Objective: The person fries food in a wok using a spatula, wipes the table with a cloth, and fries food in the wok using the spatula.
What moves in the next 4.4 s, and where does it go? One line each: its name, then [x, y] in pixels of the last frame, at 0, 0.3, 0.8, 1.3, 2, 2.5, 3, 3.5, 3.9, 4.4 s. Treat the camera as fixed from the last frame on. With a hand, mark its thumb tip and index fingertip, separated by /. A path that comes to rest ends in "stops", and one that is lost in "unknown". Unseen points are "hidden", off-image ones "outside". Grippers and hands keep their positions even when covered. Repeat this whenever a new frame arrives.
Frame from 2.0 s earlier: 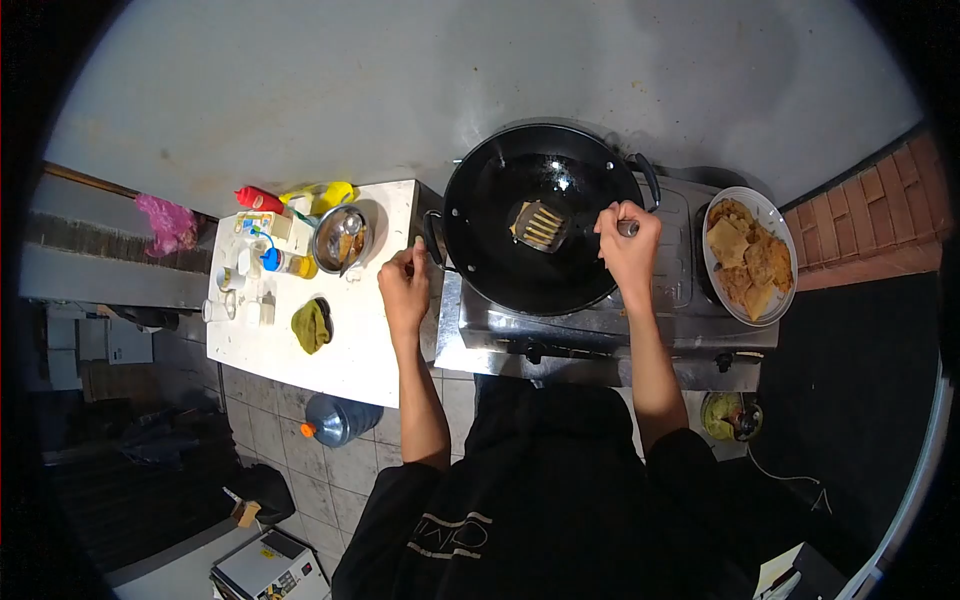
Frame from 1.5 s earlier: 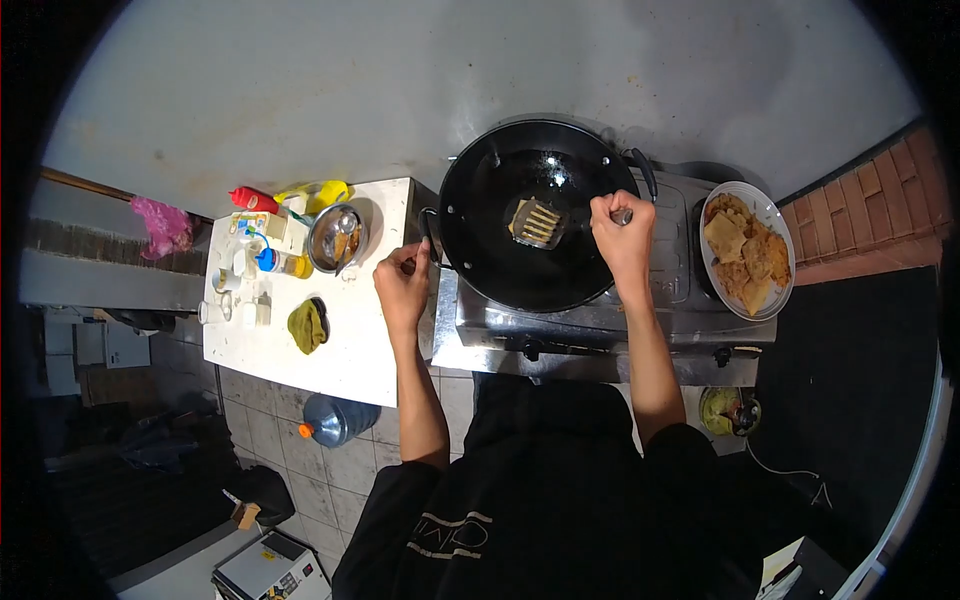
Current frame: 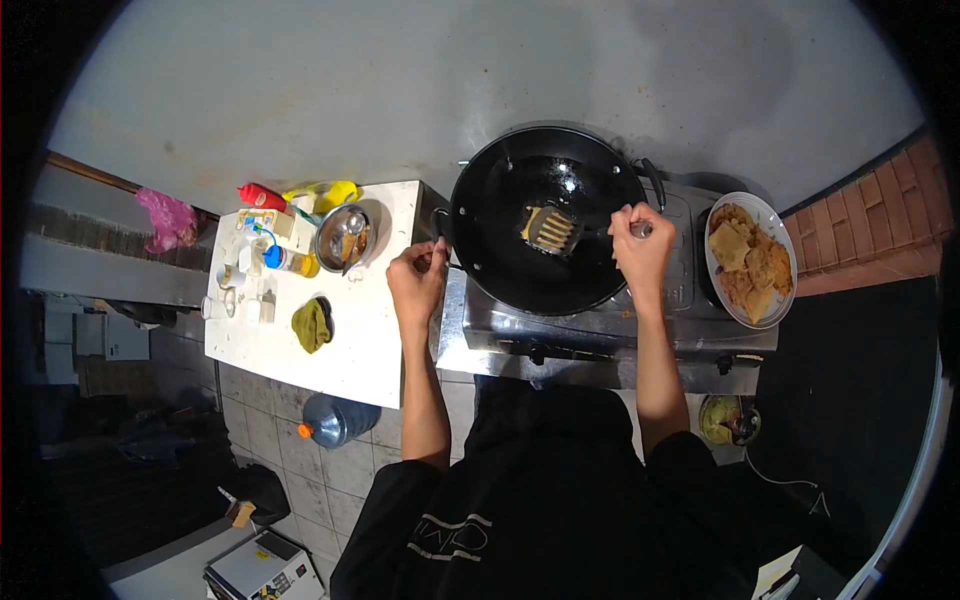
slotted spatula: [583, 231] [614, 221] [603, 236] [588, 240] [609, 236] [590, 232] [582, 232] [580, 248] stops
right hand: [618, 210]/[627, 233] [665, 203]/[661, 229] [642, 208]/[634, 232] [624, 215]/[618, 237] [626, 203]/[642, 228] [620, 208]/[624, 231] [614, 212]/[612, 233] [628, 224]/[612, 247] [621, 227]/[606, 247] [620, 226]/[604, 247]

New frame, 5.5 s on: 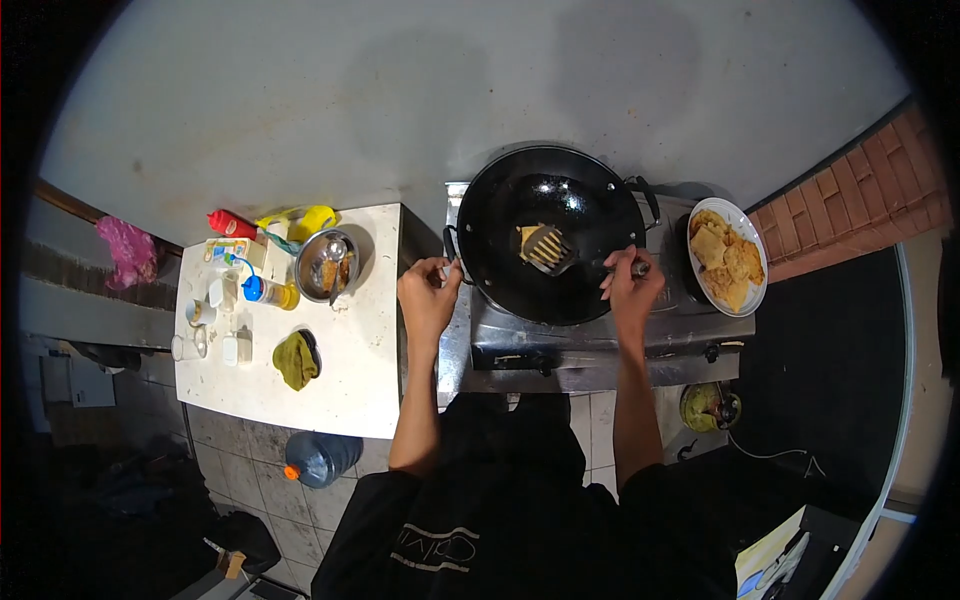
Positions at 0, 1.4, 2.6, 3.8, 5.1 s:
slotted spatula: [579, 258] [583, 261] [589, 262] [591, 268] [611, 268]
right hand: [628, 245]/[612, 262] [640, 240]/[624, 259] [636, 238]/[621, 259] [638, 250]/[623, 265] [661, 251]/[650, 264]

